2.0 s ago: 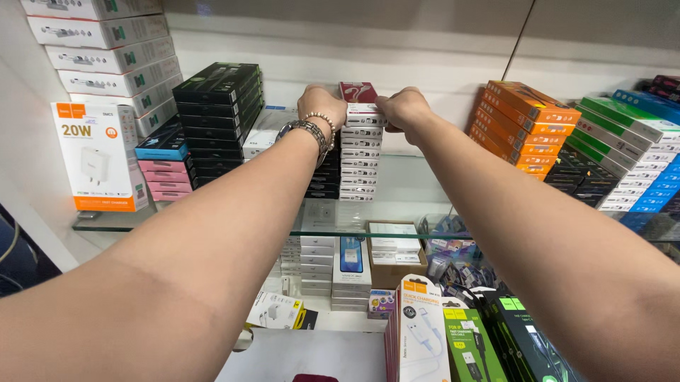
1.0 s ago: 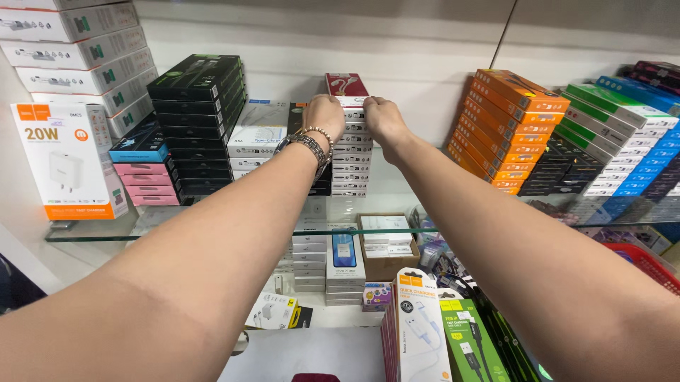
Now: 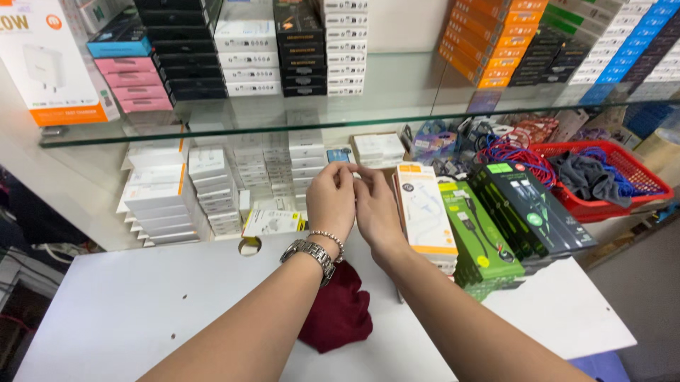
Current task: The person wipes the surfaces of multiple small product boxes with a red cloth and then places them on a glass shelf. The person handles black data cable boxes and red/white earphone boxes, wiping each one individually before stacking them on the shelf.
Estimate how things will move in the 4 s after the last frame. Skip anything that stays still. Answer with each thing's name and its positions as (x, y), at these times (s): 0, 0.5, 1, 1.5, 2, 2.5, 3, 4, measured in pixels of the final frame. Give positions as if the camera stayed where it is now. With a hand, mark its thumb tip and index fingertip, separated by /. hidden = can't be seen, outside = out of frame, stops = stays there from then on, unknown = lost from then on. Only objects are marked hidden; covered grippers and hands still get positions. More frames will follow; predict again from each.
dark red cloth: (339, 310) (331, 295) (463, 213) (457, 207) (427, 152) (402, 112) (401, 116) (409, 136)
white and orange charging cable box: (424, 210) (424, 210) (414, 238) (418, 206) (414, 237) (398, 203) (423, 213) (368, 214)
left hand: (346, 170)/(352, 173) (303, 206)/(309, 205) (396, 185)/(392, 205) (380, 167)/(395, 173) (376, 201)/(380, 201) (364, 188)/(357, 178) (314, 148)/(368, 150) (293, 167)/(325, 174)
right hand: (359, 184)/(360, 174) (319, 296)/(339, 268) (444, 202)/(468, 180) (432, 207)/(434, 184) (399, 133)/(414, 128) (382, 90)/(367, 97) (396, 91)/(374, 106) (394, 107)/(367, 123)

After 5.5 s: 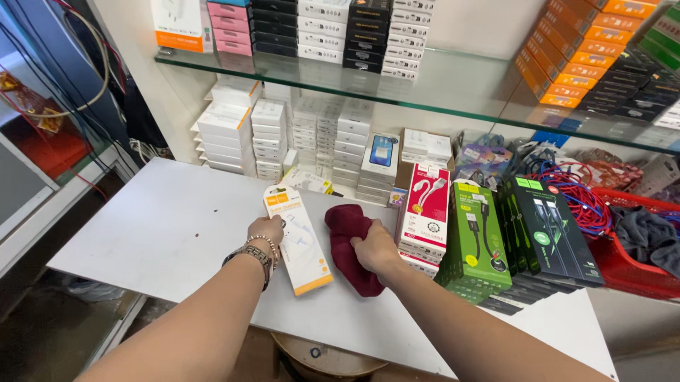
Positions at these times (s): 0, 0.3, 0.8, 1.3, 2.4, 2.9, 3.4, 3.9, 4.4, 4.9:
dark red cloth: (351, 246) (358, 215) (485, 192) (405, 159) (354, 155) (366, 155) (354, 252) stops
white and orange charging cable box: (297, 240) (318, 263) (317, 260) (317, 260) (317, 260) (317, 260) (317, 260) (317, 260) hidden hidden
red and white data cable box: (426, 208) (426, 208) (434, 210) (396, 202) (306, 121) (321, 159) (347, 142) (473, 60) (459, 44) (441, 50)
left hand: (278, 217)/(280, 222) (310, 221)/(286, 208) (428, 209)/(412, 211) (383, 143)/(400, 158) (296, 97)/(308, 105) (305, 148)/(325, 158) (333, 131)/(329, 141) (431, 85)/(421, 70) (432, 79)/(428, 73) (429, 96)/(417, 77)
right hand: (352, 238)/(370, 225) (369, 205)/(381, 192) (520, 178)/(509, 172) (396, 156)/(425, 142) (348, 132)/(342, 134) (366, 120)/(377, 118) (387, 175)/(372, 181) (459, 115)/(466, 99) (456, 77)/(458, 75) (450, 79)/(451, 76)

